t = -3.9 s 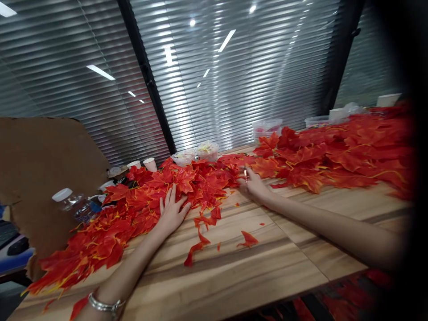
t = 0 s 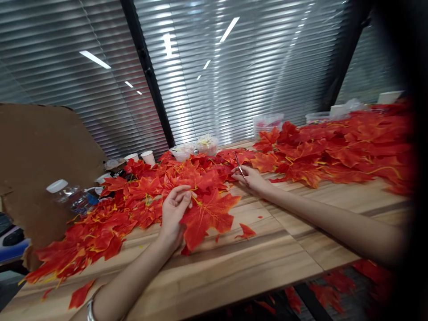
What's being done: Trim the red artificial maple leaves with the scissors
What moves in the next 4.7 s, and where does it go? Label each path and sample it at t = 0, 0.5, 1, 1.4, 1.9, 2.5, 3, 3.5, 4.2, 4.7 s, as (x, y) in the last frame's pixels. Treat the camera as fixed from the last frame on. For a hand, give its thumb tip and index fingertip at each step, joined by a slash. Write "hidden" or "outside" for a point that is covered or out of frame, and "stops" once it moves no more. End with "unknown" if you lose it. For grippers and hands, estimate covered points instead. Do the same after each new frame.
small metal scissors: (241, 170) (240, 170) (239, 171) (239, 172) (239, 171) (240, 171) (234, 184) (232, 187) (226, 192) (224, 194)
red artificial maple leaf sprig: (205, 206) (201, 214) (183, 202) (184, 206) (190, 204) (201, 198) (201, 200) (201, 198) (184, 207) (187, 208)
left hand: (193, 193)/(190, 188) (196, 199)/(190, 189) (187, 191)/(189, 189) (190, 191)/(192, 199) (193, 195)/(191, 198) (193, 195)/(192, 197) (193, 196)/(191, 198) (192, 196)/(191, 198) (193, 196)/(192, 200) (195, 198)/(195, 201)
right hand: (234, 175)/(232, 174) (234, 176)/(232, 175) (234, 177)/(233, 176) (234, 178)/(232, 176) (234, 178)/(232, 176) (234, 175)/(233, 174) (230, 182)/(225, 177) (230, 186)/(223, 181) (229, 190)/(221, 188) (229, 191)/(221, 190)

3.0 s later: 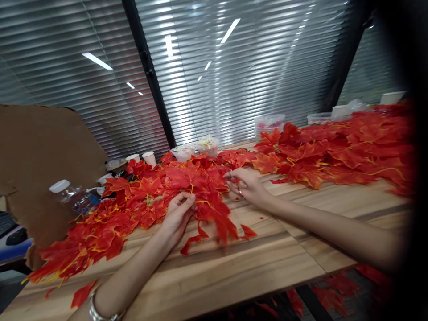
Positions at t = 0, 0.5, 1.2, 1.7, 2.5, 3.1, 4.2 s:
small metal scissors: (235, 185) (233, 188) (227, 193) (225, 195) (225, 194) (224, 178) (221, 180)
red artificial maple leaf sprig: (203, 201) (202, 199) (186, 207) (189, 208) (201, 209) (199, 212) (201, 220)
right hand: (231, 183)/(226, 178) (231, 187)/(224, 182) (230, 191)/(222, 188) (230, 192)/(222, 191) (228, 192)/(222, 190) (229, 189)/(225, 180) (228, 196)/(218, 186)

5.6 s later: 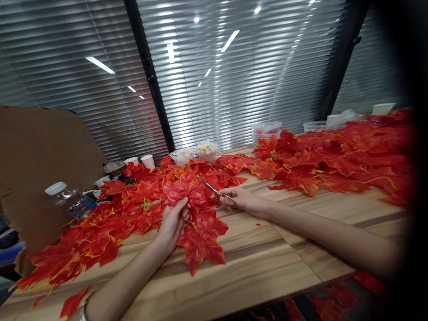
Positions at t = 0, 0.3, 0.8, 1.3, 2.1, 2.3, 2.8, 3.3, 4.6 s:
right hand: (222, 199)/(214, 200) (221, 200)/(213, 201) (221, 200)/(214, 202) (220, 205)/(214, 205) (222, 206)/(215, 207) (223, 202)/(217, 210) (221, 206)/(216, 209) (222, 203)/(217, 210) (221, 207)/(214, 210)

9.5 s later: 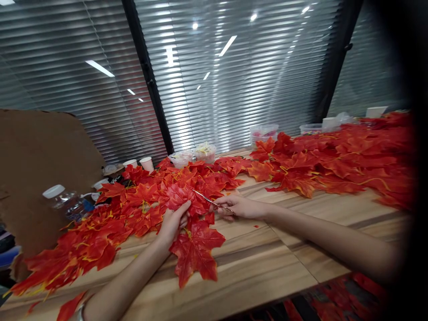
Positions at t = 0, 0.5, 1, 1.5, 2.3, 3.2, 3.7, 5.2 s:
right hand: (219, 210)/(215, 215) (224, 218)/(214, 217) (222, 218)/(215, 218) (220, 216)/(218, 218) (219, 214)/(215, 217) (219, 212)/(214, 218) (220, 218)/(218, 220) (220, 219)/(212, 219)

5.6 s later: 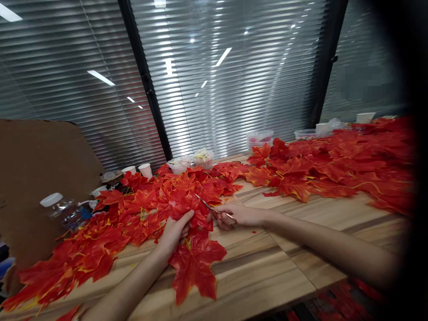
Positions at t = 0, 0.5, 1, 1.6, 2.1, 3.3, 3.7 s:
red artificial maple leaf sprig: (193, 242) (193, 240) (192, 238) (191, 234) (191, 233) (191, 232) (188, 229)
left hand: (193, 211)/(183, 221) (190, 209)/(183, 219) (185, 206)/(182, 215) (182, 204)/(181, 208) (183, 205)/(181, 212) (184, 206)/(184, 220) (182, 205)/(183, 216)
right hand: (218, 220)/(214, 225) (218, 219)/(211, 224) (218, 224)/(213, 227) (218, 228)/(218, 229) stops

